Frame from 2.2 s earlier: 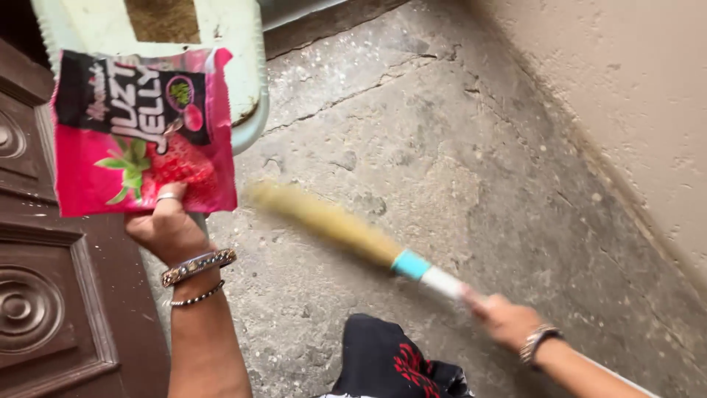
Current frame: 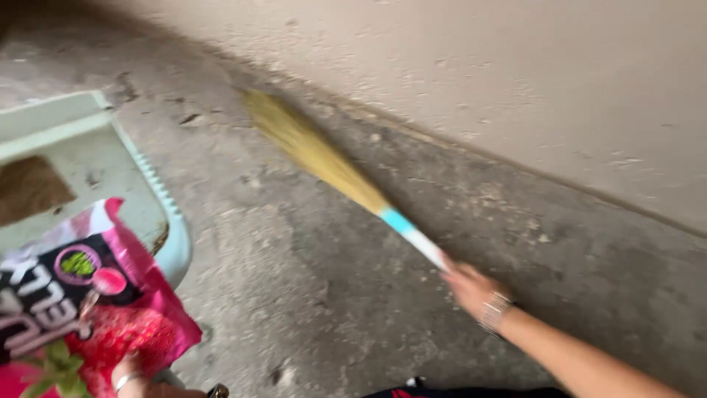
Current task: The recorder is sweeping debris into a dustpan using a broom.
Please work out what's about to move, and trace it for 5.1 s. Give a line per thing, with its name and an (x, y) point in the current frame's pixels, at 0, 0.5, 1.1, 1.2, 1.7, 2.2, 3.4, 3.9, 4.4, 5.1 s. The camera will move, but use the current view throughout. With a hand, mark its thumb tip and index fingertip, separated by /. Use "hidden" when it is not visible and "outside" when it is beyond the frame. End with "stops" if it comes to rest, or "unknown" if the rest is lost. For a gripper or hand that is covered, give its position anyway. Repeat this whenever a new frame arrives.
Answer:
grass broom with white and teal handle: (395, 221) (361, 309) (541, 276) (560, 272) (545, 267) (559, 296) (534, 358) (538, 337) (533, 339) (522, 341)
pale blue plastic dustpan: hidden (553, 372) (502, 330) (491, 325) (484, 338) (497, 356) outside stops
pink Juzt Jelly candy packet: hidden (137, 324) (317, 301) (315, 295) (308, 300) (318, 304) (316, 310) (316, 310) (326, 319) (286, 327)
right hand: (455, 282)/(445, 261) (445, 347)/(430, 332) (608, 339)/(599, 304) (613, 344)/(606, 310) (599, 335)/(597, 299) (609, 374)/(606, 336) outside/(606, 389) outside/(607, 370) outside/(604, 372) outside/(593, 370)

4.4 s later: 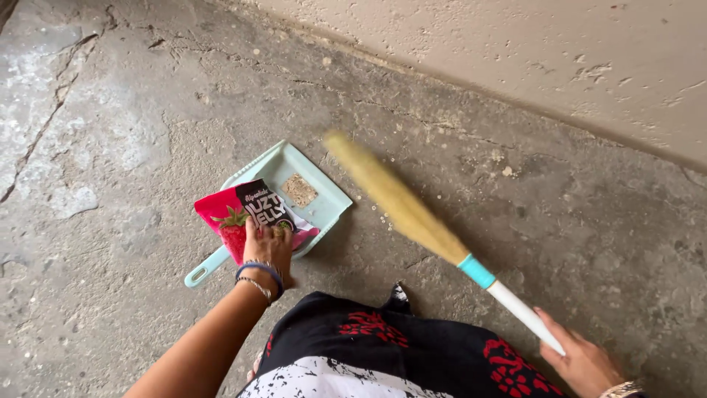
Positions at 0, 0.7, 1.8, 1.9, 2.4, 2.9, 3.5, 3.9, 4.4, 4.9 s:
grass broom with white and teal handle: (477, 272) (460, 269) (476, 249) (479, 248) (467, 250) (473, 229) (447, 219) (463, 189) (448, 235) (356, 278)
pale blue plastic dustpan: (285, 201) (285, 201) (285, 201) (285, 201) (285, 201) (285, 201) (211, 209) (191, 213) (192, 208) (143, 89)
pink Juzt Jelly candy packet: (250, 219) (213, 221) (227, 225) (226, 226) (200, 206) (241, 220) (221, 223) (197, 227) (192, 226) (108, 145)
left hand: (298, 269)/(281, 227) (255, 259)/(250, 237) (211, 218)/(136, 203) (207, 226)/(128, 214) (205, 209)/(213, 203) (240, 227)/(181, 221) (217, 244)/(139, 231) (192, 252)/(160, 262) (187, 251)/(162, 260) (111, 185)/(90, 186)
right hand: (546, 347)/(545, 308) (533, 340)/(528, 301) (536, 327)/(537, 288) (537, 327)/(539, 288) (531, 327)/(530, 288) (528, 308)/(533, 271) (506, 291)/(506, 254) (512, 267)/(515, 232) (504, 301)/(503, 268) (424, 316)/(410, 291)

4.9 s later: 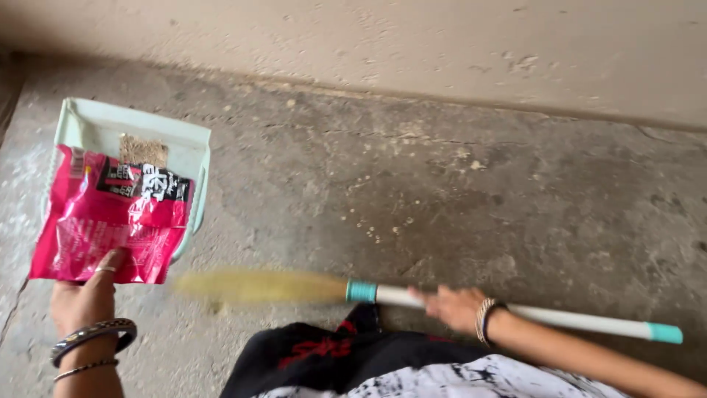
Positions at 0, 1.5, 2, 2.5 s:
grass broom with white and teal handle: (362, 292) (385, 185) (329, 260) (397, 177)
pale blue plastic dustpan: (130, 171) (166, 145) hidden hidden
pink Juzt Jelly candy packet: (113, 218) (125, 187) hidden hidden
left hand: (121, 252)/(102, 257) (110, 218)/(83, 196) unknown
right hand: (433, 315)/(415, 294) (452, 215)/(457, 195) (433, 261)/(435, 250) (427, 240)/(435, 222)

